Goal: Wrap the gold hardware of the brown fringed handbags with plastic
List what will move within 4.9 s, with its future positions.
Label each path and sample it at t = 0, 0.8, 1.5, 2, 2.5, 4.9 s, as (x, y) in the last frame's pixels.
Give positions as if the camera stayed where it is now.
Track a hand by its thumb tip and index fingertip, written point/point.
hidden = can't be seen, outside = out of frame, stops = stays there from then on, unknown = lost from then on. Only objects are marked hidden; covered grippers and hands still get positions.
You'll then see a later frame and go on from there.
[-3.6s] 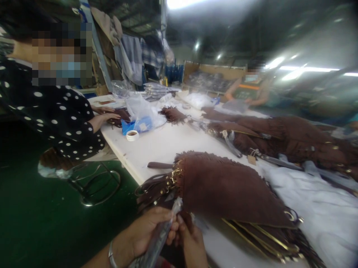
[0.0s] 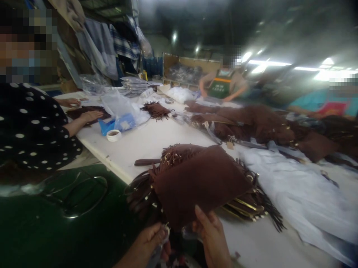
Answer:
brown fringed handbag: (199, 185) (197, 186) (243, 165) (280, 149) hidden hidden
brown fringed handbag: hidden hidden hidden (208, 153) (210, 157) (286, 185)
long clear plastic sleeve: (159, 249) outside (212, 223) (251, 188) hidden hidden
left hand: (167, 227)/(168, 243) (168, 239)/(165, 250) unknown

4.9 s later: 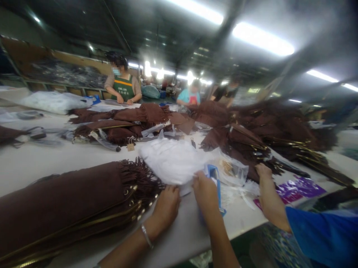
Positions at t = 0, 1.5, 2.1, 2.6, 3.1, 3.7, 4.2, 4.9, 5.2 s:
small clear plastic sleeve: hidden hidden hidden (192, 190) (183, 205) (100, 261) outside outside outside
right hand: (198, 179)/(193, 178) (211, 204)/(217, 192) (210, 204)/(234, 202) (212, 208)/(238, 203) (188, 216)/(187, 213) (106, 258)/(113, 267) outside outside outside

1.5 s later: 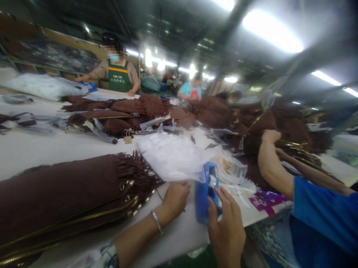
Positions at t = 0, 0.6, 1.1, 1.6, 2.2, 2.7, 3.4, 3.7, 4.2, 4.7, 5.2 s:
small clear plastic sleeve: hidden hidden (191, 187) (183, 203) (93, 261) outside outside outside outside outside outside
left hand: (187, 192)/(192, 188) (196, 188)/(195, 185) (193, 178)/(191, 186) (175, 197)/(174, 207) (84, 265)/outside outside outside outside unknown
right hand: (211, 203)/(217, 191) (208, 202)/(233, 200) (211, 206)/(237, 202) (187, 215)/(186, 211) (99, 259)/(106, 266) outside outside outside outside unknown

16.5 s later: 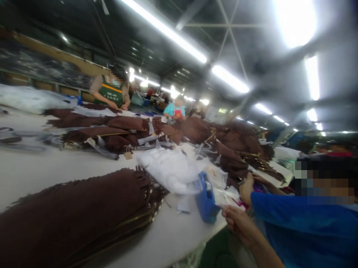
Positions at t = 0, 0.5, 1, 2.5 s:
right hand: (221, 205)/(224, 212) (209, 225)/(217, 238) unknown

